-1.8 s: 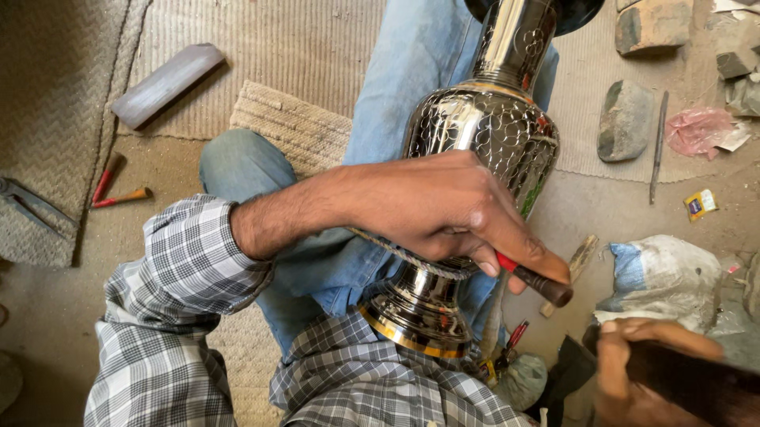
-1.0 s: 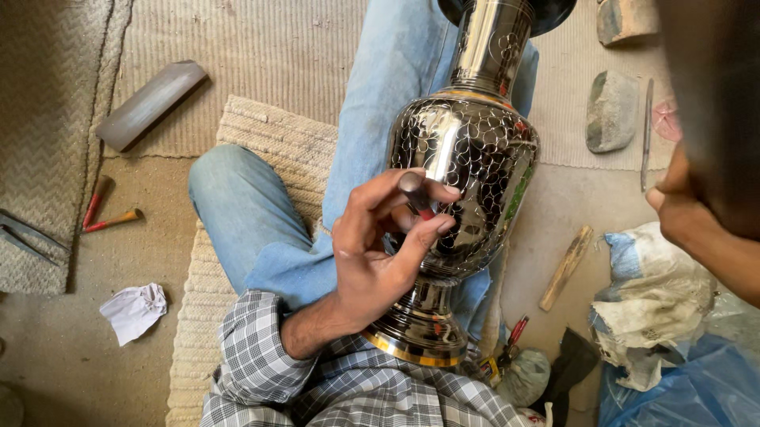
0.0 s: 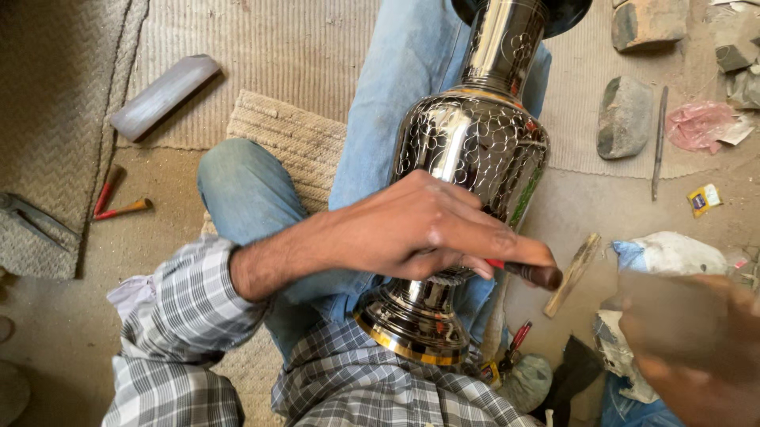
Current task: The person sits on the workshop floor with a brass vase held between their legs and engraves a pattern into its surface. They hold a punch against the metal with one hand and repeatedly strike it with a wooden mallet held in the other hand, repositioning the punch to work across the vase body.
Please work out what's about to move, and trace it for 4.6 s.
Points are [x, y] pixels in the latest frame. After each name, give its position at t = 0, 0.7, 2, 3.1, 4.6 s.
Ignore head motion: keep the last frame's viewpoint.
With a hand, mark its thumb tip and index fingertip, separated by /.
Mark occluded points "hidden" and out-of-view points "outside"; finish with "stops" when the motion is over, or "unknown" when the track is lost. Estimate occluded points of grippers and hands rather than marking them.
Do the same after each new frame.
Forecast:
red-banded metal punch: [525, 272] [536, 287] [404, 208] hidden [518, 294]
dark wooden mallet: [677, 320] [667, 345] [586, 231] [562, 220] [635, 350]
left hand: [470, 255]/[535, 252] [495, 283]/[580, 283] [435, 230]/[406, 189] [443, 249]/[444, 235] [481, 286]/[549, 288]
right hand: [632, 316]/[663, 288] [588, 326]/[608, 335] [617, 268]/[661, 221] [652, 262]/[627, 223] [565, 310]/[582, 311]

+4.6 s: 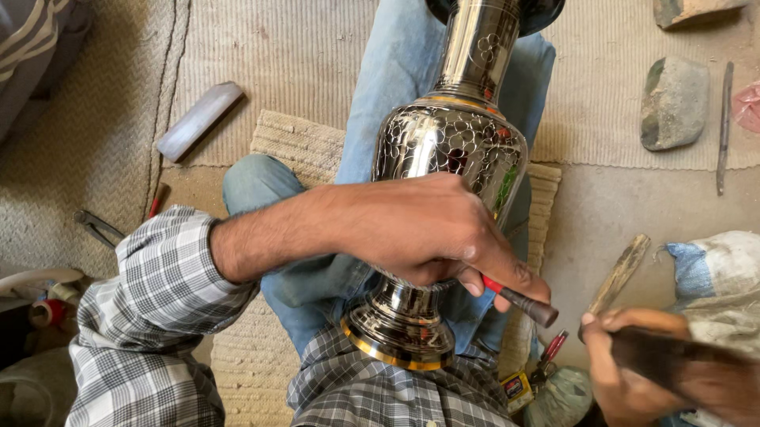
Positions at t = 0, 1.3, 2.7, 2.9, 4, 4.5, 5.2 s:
red-banded metal punch: [518, 300] hidden [463, 242] [469, 247] [520, 301] [527, 268] [463, 234]
dark wooden mallet: [683, 368] [533, 219] [600, 235] [587, 248] [656, 390] [647, 300] [570, 221]
left hand: [480, 292]/[550, 295] [449, 249]/[452, 224] [459, 253]/[477, 216] [450, 258]/[493, 225] [482, 295]/[564, 312] [466, 260]/[554, 255] [456, 246]/[488, 201]
right hand: [600, 319]/[618, 322] [643, 244]/[641, 160] [662, 284]/[663, 191] [655, 295]/[670, 217] [588, 337]/[615, 343] [595, 303]/[682, 283] [632, 262]/[654, 196]

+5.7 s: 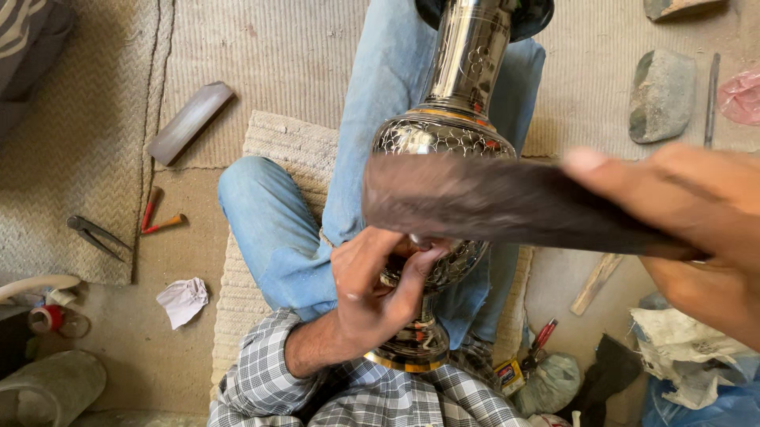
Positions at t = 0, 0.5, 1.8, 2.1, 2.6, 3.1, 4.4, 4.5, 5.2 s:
red-banded metal punch: [418, 241] [401, 220] [511, 271] [506, 298] [514, 299] [507, 308] [418, 219] [422, 230] [510, 241]
dark wooden mallet: [522, 204] [566, 140] [645, 400] [640, 380] [614, 362] [627, 392] [529, 166] [542, 200] [726, 323]
left hand: [431, 247]/[425, 226] [430, 238]/[399, 208] [475, 287]/[545, 260] [463, 292]/[540, 300] [474, 296]/[552, 317] [464, 295]/[544, 321] [432, 236]/[418, 206] [437, 230]/[416, 196] [474, 249]/[530, 219]
right hand: [637, 237]/[575, 170] [658, 200]/[634, 137] [602, 367]/[613, 366] [561, 338]/[581, 344] [542, 340]/[613, 334] [569, 338]/[604, 348] [650, 195]/[587, 127] [644, 209]/[575, 146] [648, 314]/[683, 300]

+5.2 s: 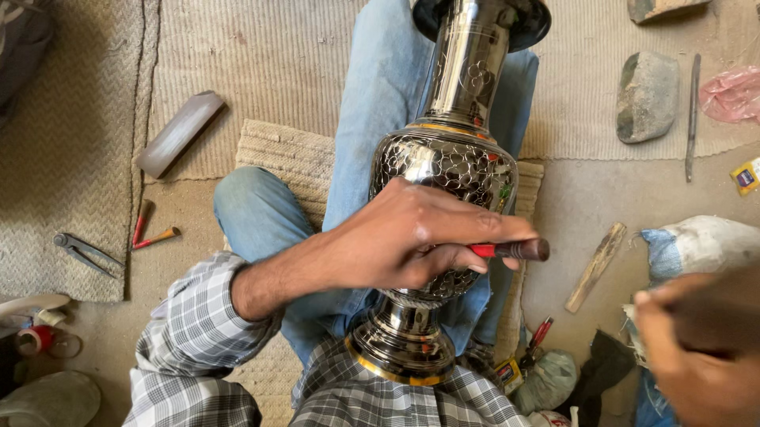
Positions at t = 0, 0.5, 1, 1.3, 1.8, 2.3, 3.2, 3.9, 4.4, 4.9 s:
red-banded metal punch: [512, 250] [518, 302] [525, 289] [519, 302] [518, 238] [510, 239] [445, 221] [427, 227] [426, 218] [389, 238]
dark wooden mallet: [716, 318] [640, 379] [659, 341] [603, 336] [709, 316] [713, 207] [527, 175] [528, 180] [545, 114] [512, 181]
left hand: [476, 258]/[532, 229] [464, 282]/[556, 301] [481, 288]/[572, 287] [461, 279]/[563, 302] [472, 249]/[535, 212] [477, 256]/[514, 223] [456, 237]/[446, 192] [446, 236]/[423, 204] [442, 239]/[425, 203] [415, 252]/[387, 220]
right hand: [642, 312]/[674, 297] [596, 326]/[628, 330] [611, 329]/[641, 341] [611, 338]/[635, 329] [669, 293]/[698, 299] [636, 265]/[651, 234] [628, 204]/[561, 131] [623, 190]/[547, 121] [630, 194]/[547, 115] [627, 204]/[545, 150]

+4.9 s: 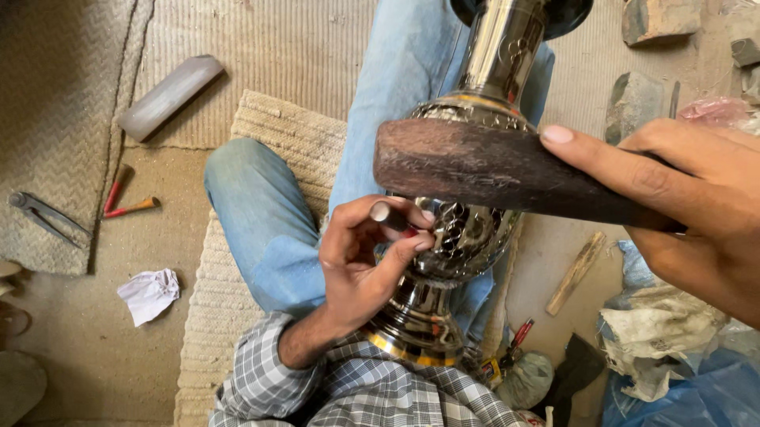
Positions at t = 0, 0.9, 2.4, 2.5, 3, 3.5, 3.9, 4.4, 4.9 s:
red-banded metal punch: [394, 221] [405, 206] [519, 293] [520, 302] [448, 208] [405, 230] [433, 245] [478, 270] [508, 303]
dark wooden mallet: [522, 172] [530, 154] [663, 327] [676, 360] [634, 292] [486, 176] [521, 207] [683, 268] [611, 334]
left hand: [419, 238]/[393, 202] [428, 226]/[398, 188] [483, 283]/[528, 280] [482, 290]/[527, 284] [455, 224]/[466, 179] [417, 238]/[377, 200] [433, 247]/[425, 226] [452, 274]/[483, 249] [448, 260]/[518, 288]
right hand: [630, 202]/[563, 139] [649, 190]/[551, 139] [640, 309]/[656, 314] [640, 310]/[668, 311] [617, 296]/[692, 279] [608, 203]/[554, 126] [635, 218]/[561, 177] [676, 306]/[657, 262] [629, 321]/[660, 296]

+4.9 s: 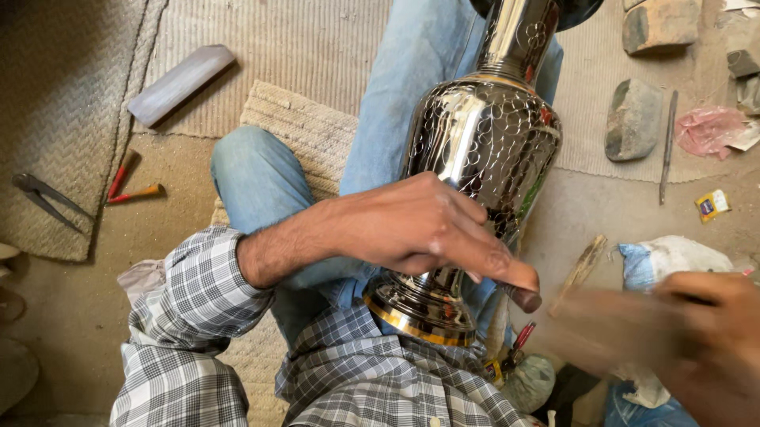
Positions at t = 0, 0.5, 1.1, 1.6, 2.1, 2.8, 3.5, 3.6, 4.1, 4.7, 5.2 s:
red-banded metal punch: [518, 293] [471, 201] [464, 227] hidden hidden hidden [405, 220] [415, 221] [470, 231] [523, 277] [514, 307]
dark wooden mallet: [617, 332] [604, 262] [588, 190] [502, 205] [476, 202] [480, 193] [491, 123] [496, 196] [601, 230] [601, 298] [644, 369]
left hand: [456, 252]/[529, 276] [463, 229]/[484, 185] [451, 243]/[466, 225] [432, 238]/[432, 226] [421, 236]/[401, 201] [428, 244]/[392, 205] [435, 237]/[402, 200] [437, 239]/[402, 203] [472, 243]/[494, 215] [485, 252]/[544, 263] [473, 284]/[553, 319]
right hand: [635, 320]/[667, 292] [650, 283]/[678, 246] [637, 231]/[633, 153] [639, 226]/[552, 160] [626, 204]/[488, 166] [640, 208]/[529, 163] [645, 189]/[558, 151] [651, 200]/[561, 160] [646, 266]/[644, 242] [602, 309]/[622, 295] [590, 304]/[616, 313]

